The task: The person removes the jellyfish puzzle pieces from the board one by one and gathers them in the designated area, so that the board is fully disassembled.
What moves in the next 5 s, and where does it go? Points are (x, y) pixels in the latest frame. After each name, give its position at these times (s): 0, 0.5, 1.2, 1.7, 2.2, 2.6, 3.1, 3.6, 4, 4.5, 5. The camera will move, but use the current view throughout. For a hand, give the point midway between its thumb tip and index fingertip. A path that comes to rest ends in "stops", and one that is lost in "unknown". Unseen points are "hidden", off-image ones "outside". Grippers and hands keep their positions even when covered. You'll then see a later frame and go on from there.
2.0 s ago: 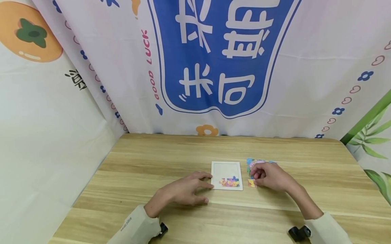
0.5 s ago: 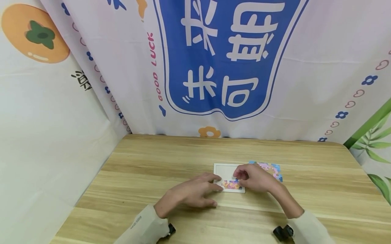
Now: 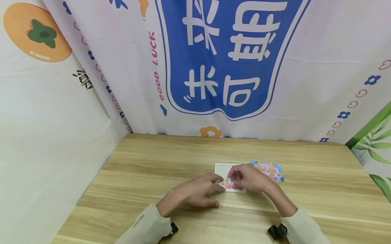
pink and orange puzzle piece: (229, 184) (228, 184) (228, 183) (230, 183) (233, 183) (239, 183) (244, 184) (251, 184) (257, 185) (264, 185) (268, 186)
right hand: (225, 183) (225, 183) (225, 183) (225, 180) (229, 180) (234, 179) (239, 179) (244, 179) (250, 181) (257, 181) (262, 183)

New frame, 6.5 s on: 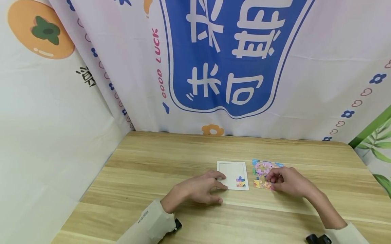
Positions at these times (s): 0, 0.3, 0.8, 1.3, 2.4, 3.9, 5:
blue, purple and yellow corner puzzle piece: (241, 182) (241, 182) (241, 182) (241, 182) (241, 182) (242, 181) (263, 183)
right hand: (263, 185) (263, 184) (255, 181) (245, 180) (237, 181) (238, 177) (257, 179)

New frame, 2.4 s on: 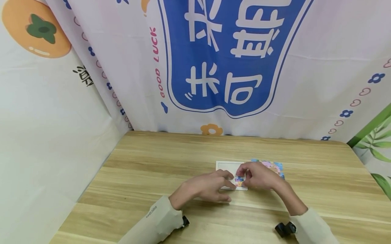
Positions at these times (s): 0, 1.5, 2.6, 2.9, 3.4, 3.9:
blue, purple and yellow corner puzzle piece: (239, 182) (241, 181) (262, 182) (267, 181) (275, 182) hidden
right hand: (236, 181) (236, 177) (256, 179) (260, 179) (268, 179) unknown

